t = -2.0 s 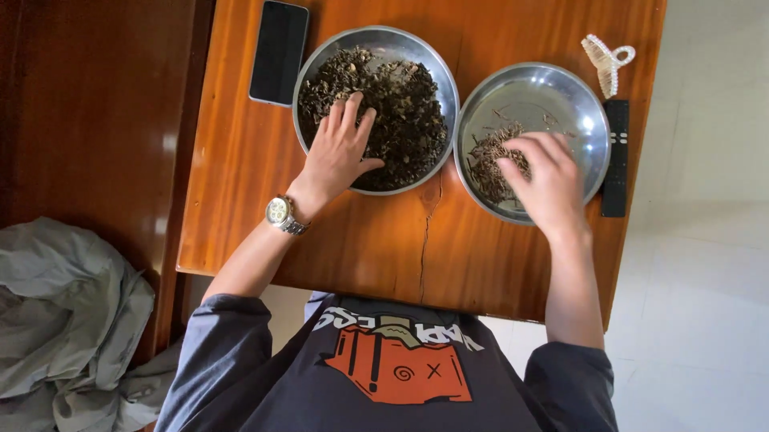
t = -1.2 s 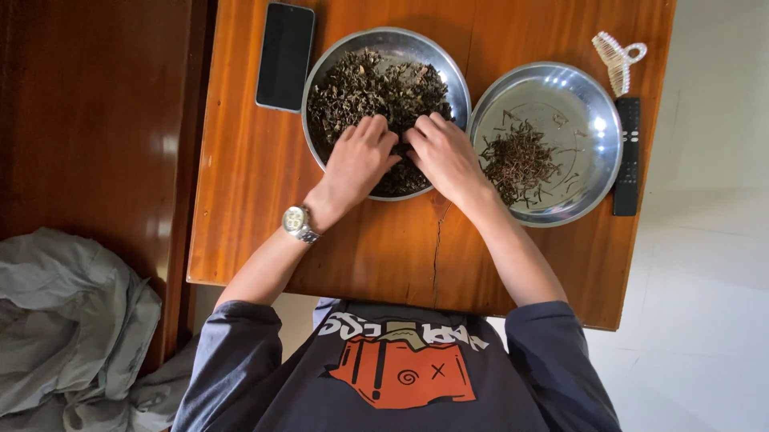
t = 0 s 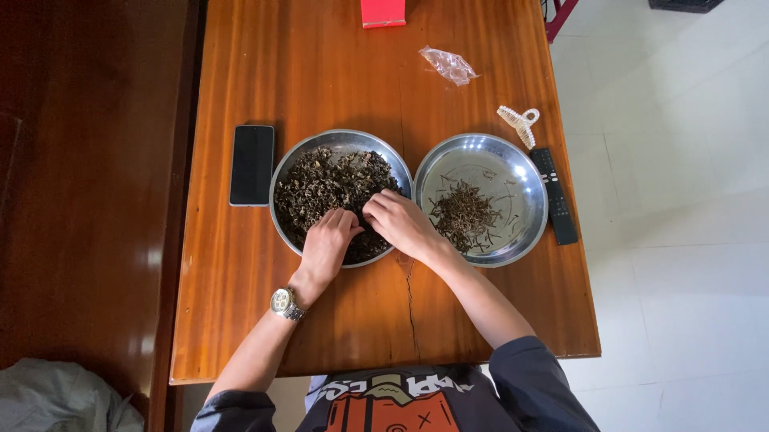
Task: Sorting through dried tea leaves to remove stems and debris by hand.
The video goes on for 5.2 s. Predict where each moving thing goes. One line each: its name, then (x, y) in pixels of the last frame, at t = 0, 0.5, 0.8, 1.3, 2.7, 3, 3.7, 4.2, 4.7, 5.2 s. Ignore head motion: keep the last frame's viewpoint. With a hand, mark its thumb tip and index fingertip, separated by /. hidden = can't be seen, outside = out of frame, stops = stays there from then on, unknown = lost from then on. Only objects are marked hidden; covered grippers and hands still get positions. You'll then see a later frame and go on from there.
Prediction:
dried tea stem: hidden hidden hidden hidden (365, 217) (394, 212) (414, 209) hidden hidden hidden
left hand: (363, 232)/(349, 226) (359, 223)/(360, 222) (356, 222)/(360, 223) (346, 212)/(340, 214) (369, 221)/(362, 217) (368, 225)/(366, 219) (334, 208)/(325, 213) (333, 210)/(326, 212) (333, 210)/(326, 212) (345, 215)/(340, 210)
right hand: (371, 218)/(372, 219) (373, 217)/(372, 219) (367, 215)/(365, 214) (362, 210)/(362, 210) (366, 218)/(365, 216) (399, 211)/(395, 210) (418, 211)/(417, 207) (368, 220)/(364, 208) (366, 217)/(365, 213) (359, 214)/(360, 210)

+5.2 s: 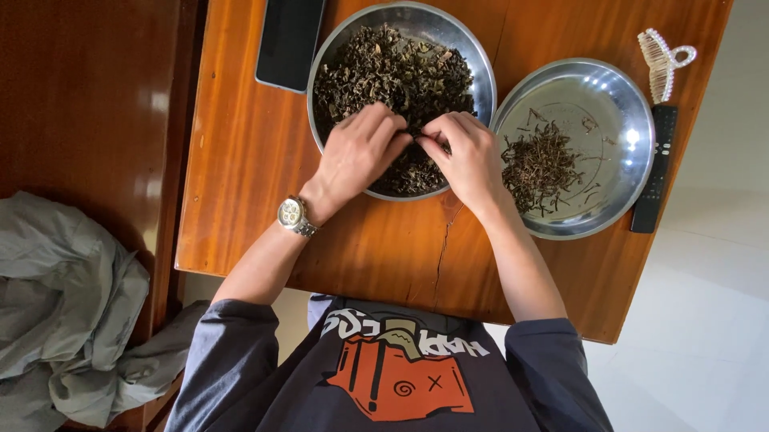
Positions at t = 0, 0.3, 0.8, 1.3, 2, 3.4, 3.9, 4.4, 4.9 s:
dried tea stem: (415, 136) (415, 138) (416, 137) (459, 148) hidden hidden hidden hidden hidden
left hand: (406, 134)/(402, 127) (409, 137)/(408, 133) (408, 134)/(403, 139) (416, 141)/(405, 145) (374, 81)/(390, 79) (487, 152)/(509, 152) (536, 192)/(545, 192) (397, 155)/(378, 131) (400, 131)/(358, 61)
right hand: (422, 136)/(427, 132) (421, 136)/(423, 134) (422, 140)/(424, 134) (466, 148)/(463, 156) (553, 165)/(562, 187) (540, 181)/(542, 183) (539, 182)/(541, 185) (543, 178)/(551, 181) (535, 179)/(554, 183)

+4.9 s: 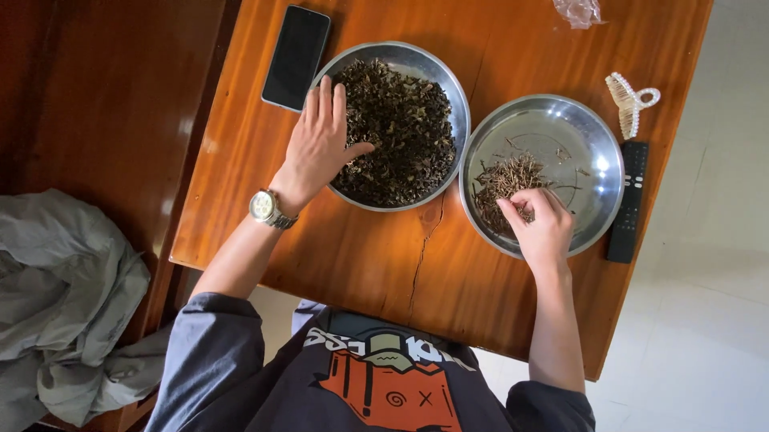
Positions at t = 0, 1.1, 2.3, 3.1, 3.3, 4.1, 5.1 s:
left hand: (376, 148)/(340, 86) (343, 72)/(353, 79) (348, 69)/(358, 69) (347, 85)/(363, 79) (348, 84)/(360, 81) (355, 84)/(363, 79) (407, 215)/(406, 216)
right hand: (502, 200)/(517, 203) (502, 197)/(510, 203) (501, 196)/(509, 201) (499, 198)/(506, 203) (499, 200)/(505, 205) (501, 200)/(507, 207) (414, 211)/(421, 206)

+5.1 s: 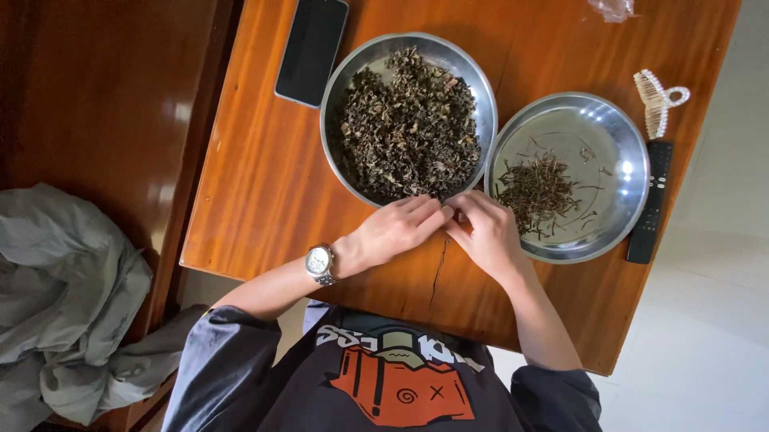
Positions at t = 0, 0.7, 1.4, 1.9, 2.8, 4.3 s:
left hand: (438, 220)/(436, 220) (428, 214)/(429, 213) (344, 123)/(366, 118) (345, 126)/(371, 119) (360, 122)/(369, 125) (381, 122)/(383, 121)
right hand: (441, 213)/(449, 208) (448, 222)/(449, 219) (529, 194)/(534, 191) (523, 193)/(527, 195) (526, 196)/(527, 200) (393, 122)/(390, 119)

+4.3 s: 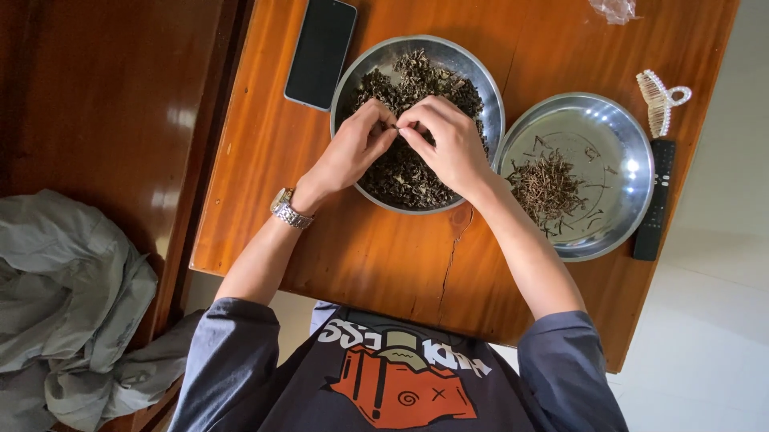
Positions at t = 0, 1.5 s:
left hand: (392, 127)/(394, 127) (388, 152)/(382, 142)
right hand: (403, 128)/(401, 125) (553, 187)/(563, 190)

